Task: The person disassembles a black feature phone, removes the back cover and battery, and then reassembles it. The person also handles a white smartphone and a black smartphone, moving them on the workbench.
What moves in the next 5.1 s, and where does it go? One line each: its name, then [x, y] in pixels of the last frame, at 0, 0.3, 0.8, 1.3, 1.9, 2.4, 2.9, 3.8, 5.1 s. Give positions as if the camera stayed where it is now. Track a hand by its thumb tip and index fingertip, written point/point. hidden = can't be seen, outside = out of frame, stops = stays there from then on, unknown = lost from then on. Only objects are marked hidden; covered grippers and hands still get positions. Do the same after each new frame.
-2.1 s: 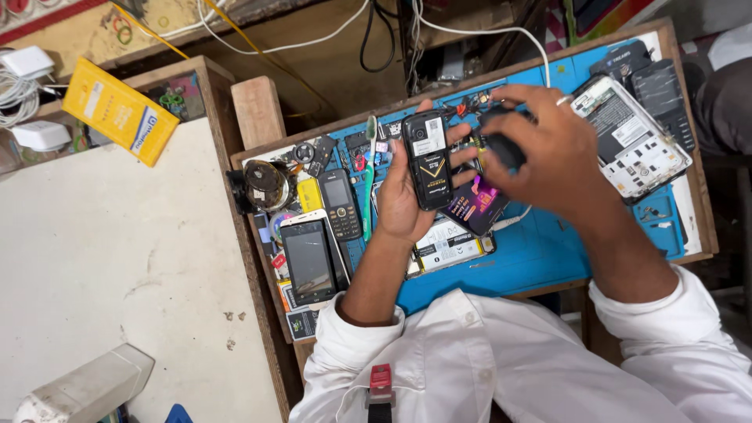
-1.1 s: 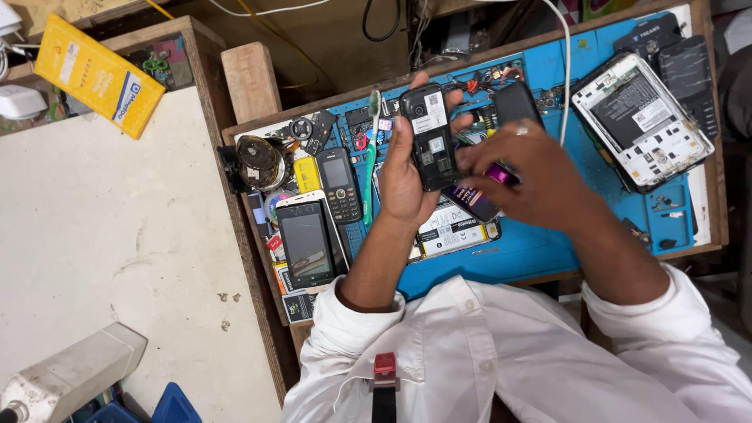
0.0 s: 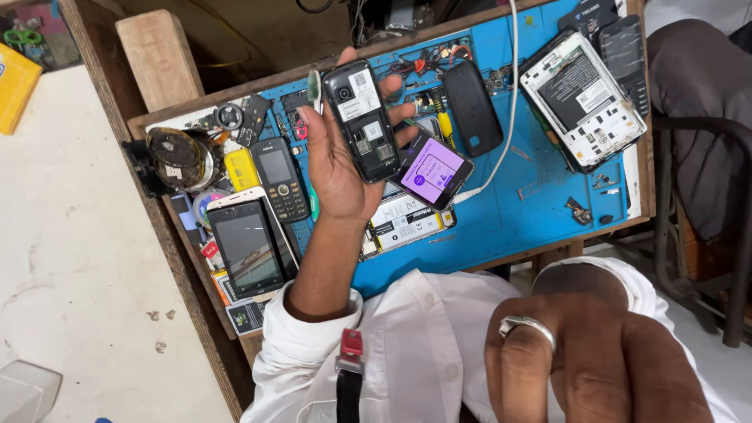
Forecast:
black feature phone: [362, 121] [361, 124] [363, 120] [366, 117] [364, 124] [365, 116] [368, 115] [383, 119] [410, 127]
black and gold phone battery: hidden hidden [608, 378] [479, 115] [494, 96] stops
black oval phone with round screen: hidden hidden hidden hidden hidden hidden outside [423, 113] [444, 109]
left hand: [296, 113]/[346, 61] [298, 115]/[350, 63] [300, 112]/[351, 61] [284, 121]/[350, 60] [334, 108]/[353, 49] [345, 106]/[377, 56] [397, 126]/[372, 65] [437, 136]/[381, 57] [465, 145]/[411, 67]
right hand: [519, 292]/[533, 288] [543, 332]/[546, 315] [533, 241]/[539, 227] [488, 113]/[469, 90] outside unknown

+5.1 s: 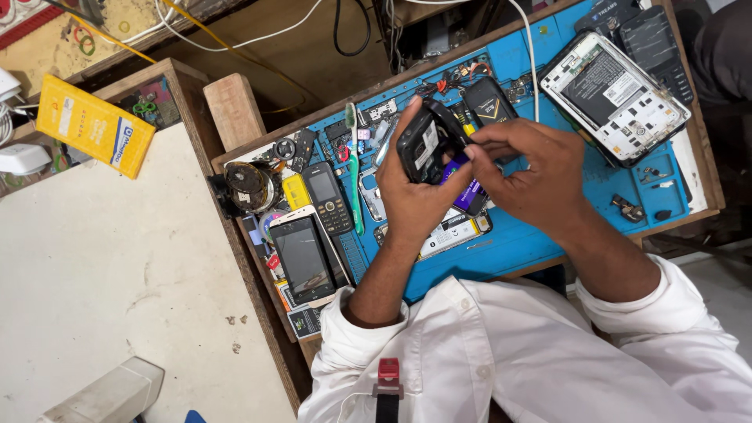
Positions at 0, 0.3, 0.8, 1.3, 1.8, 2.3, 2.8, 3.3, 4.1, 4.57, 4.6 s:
black feature phone: [423, 147] [415, 144] [403, 142] [392, 139] [388, 140] [403, 142] [410, 148] [413, 150] [406, 141] stops
black oval phone with round screen: [450, 129] [459, 124] [459, 122] [450, 133] [450, 115] [451, 109] [449, 111] [439, 119] stops
left hand: [474, 158]/[419, 99] [472, 160]/[425, 101] [437, 148]/[422, 108] [428, 152]/[420, 116] [427, 143]/[416, 115] [442, 150]/[426, 116] [439, 149]/[435, 118] [432, 154]/[433, 119] [462, 156]/[437, 129] stops
right hand: [471, 147]/[477, 133] [490, 124]/[490, 107] [495, 116]/[493, 99] [477, 146]/[469, 130] [463, 131]/[469, 117] [473, 125]/[487, 84] [491, 121]/[500, 94] [462, 155]/[468, 138] [463, 135]/[463, 125] stops

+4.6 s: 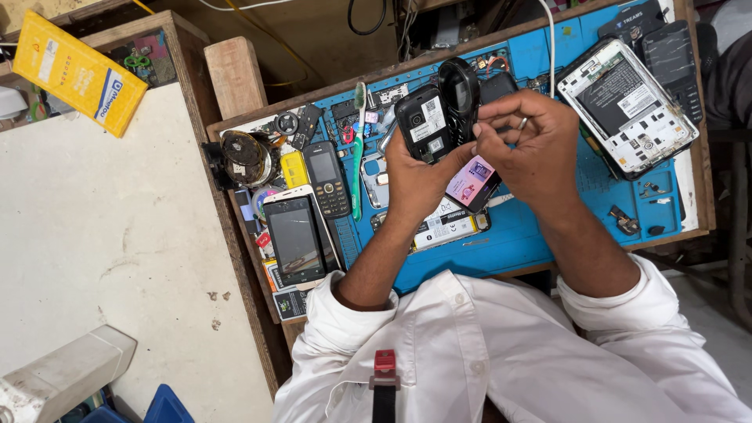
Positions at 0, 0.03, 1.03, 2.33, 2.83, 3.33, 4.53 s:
black feature phone: [425, 127] [426, 127] [425, 128] [418, 132] [402, 133] [407, 131] [411, 183]
black oval phone with round screen: [459, 103] [460, 104] [455, 105] [452, 105] [433, 104] [431, 108] [425, 147]
left hand: [476, 145]/[453, 119] [477, 145]/[453, 120] [474, 147]/[456, 124] [469, 143]/[433, 107] [459, 146]/[421, 123] [461, 167]/[436, 108] [409, 198]/[452, 112]
right hand: [481, 125]/[481, 113] [481, 126]/[480, 114] [477, 128]/[478, 122] [478, 130]/[487, 117] [613, 118]/[620, 109] [554, 168]/[553, 162] [570, 182]/[567, 174]

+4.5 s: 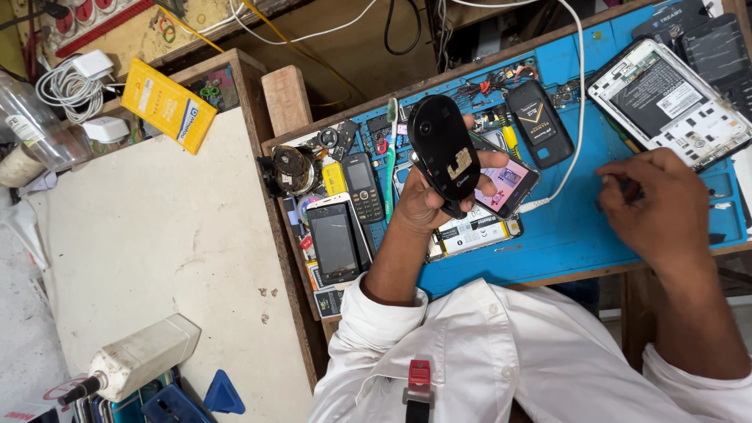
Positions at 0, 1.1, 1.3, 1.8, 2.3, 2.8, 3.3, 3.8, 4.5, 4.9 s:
black feature phone: [432, 182] [442, 147] [440, 147] [434, 147] [432, 145] [439, 147] [441, 144] [440, 141] [452, 143] [452, 142]
black oval phone with round screen: [444, 148] [478, 124] [469, 124] [461, 126] [464, 127] [470, 129] [476, 124] [479, 115] [495, 120] [495, 116]
left hand: [429, 196]/[472, 115] [489, 164]/[478, 143] [486, 162]/[476, 141] [477, 160]/[472, 137] [484, 159]/[474, 140] [486, 164]/[479, 145] [490, 162]/[482, 143] [490, 150]/[481, 139] [498, 154]/[487, 139] [497, 151]/[485, 137]
right hand: [606, 180]/[603, 172] [519, 147]/[535, 146] [506, 158]/[525, 154] [510, 143]/[525, 138] [512, 149]/[529, 145] [515, 138]/[530, 132] [530, 131]/[533, 121] [572, 180]/[575, 178] [527, 123]/[528, 116] [533, 129]/[533, 126]

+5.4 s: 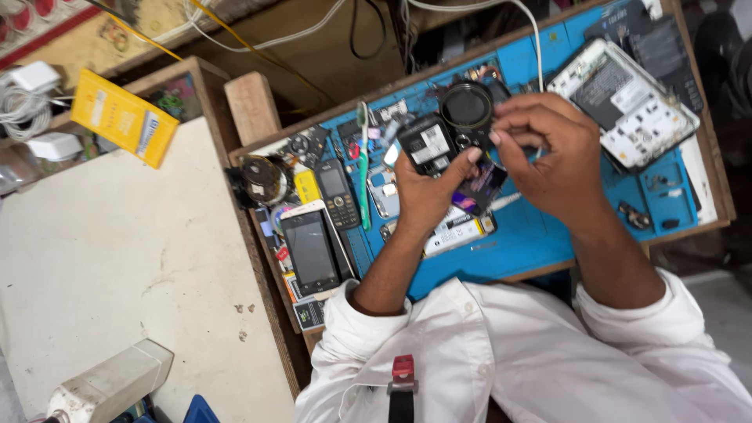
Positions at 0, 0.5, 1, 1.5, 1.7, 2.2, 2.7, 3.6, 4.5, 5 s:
black feature phone: [428, 146] [430, 148] [403, 143] [401, 144] [403, 141] [378, 114] outside outside [469, 153] [470, 155]
black oval phone with round screen: [470, 121] [473, 122] [433, 114] [431, 119] [432, 114] [408, 79] outside hidden hidden hidden
small SIM card: hidden hidden [624, 1] [628, 39] [628, 41] [564, 123] [518, 175] [542, 159] [531, 145] [529, 147]
left hand: [474, 155]/[464, 141] [474, 155]/[458, 138] [453, 142]/[439, 130] [450, 142]/[436, 129] [449, 142]/[435, 130] [424, 107]/[410, 96] outside outside [418, 140]/[482, 127] [420, 139]/[487, 128]
right hand: [499, 134]/[499, 128] [503, 135]/[505, 137] outside/[632, 1] [624, 48]/[634, 49] [629, 53]/[629, 54] [573, 118]/[584, 123] [529, 180]/[533, 178] [548, 169]/[552, 163] [538, 146]/[535, 141] [533, 145]/[540, 136]

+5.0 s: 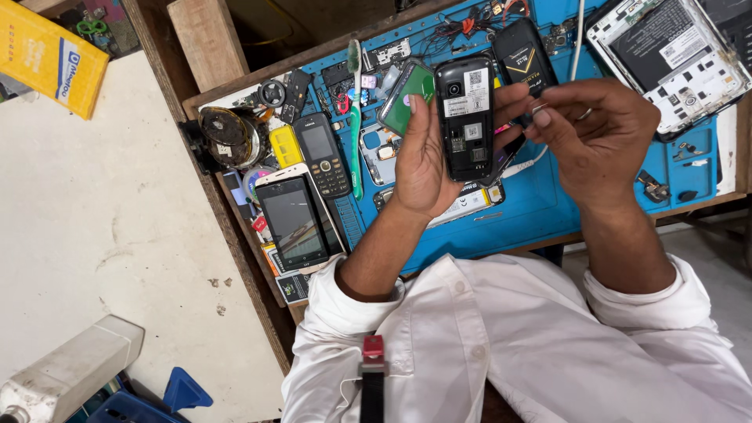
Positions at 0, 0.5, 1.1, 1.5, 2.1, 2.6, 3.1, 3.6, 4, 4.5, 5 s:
small SIM card: [537, 108] [481, 137] [462, 133] [463, 136] [461, 137] [462, 135] stops
left hand: [408, 95]/[491, 83] [413, 95]/[489, 76] [419, 101]/[472, 79] [415, 98]/[477, 80] [397, 99]/[478, 69] [415, 99]/[486, 59] [431, 96]/[484, 76] [426, 91]/[486, 52] [408, 88]/[482, 62] [406, 87]/[480, 53] [389, 93]/[475, 49]
right hand: [542, 106]/[552, 95] [495, 130]/[494, 117] [465, 131]/[469, 119] [466, 130]/[467, 120] [472, 135]/[463, 122] [471, 133]/[471, 116] [474, 137]/[471, 116] [485, 134]/[470, 124] [471, 132]/[469, 117] [469, 141]/[469, 125] [480, 137]/[468, 124]

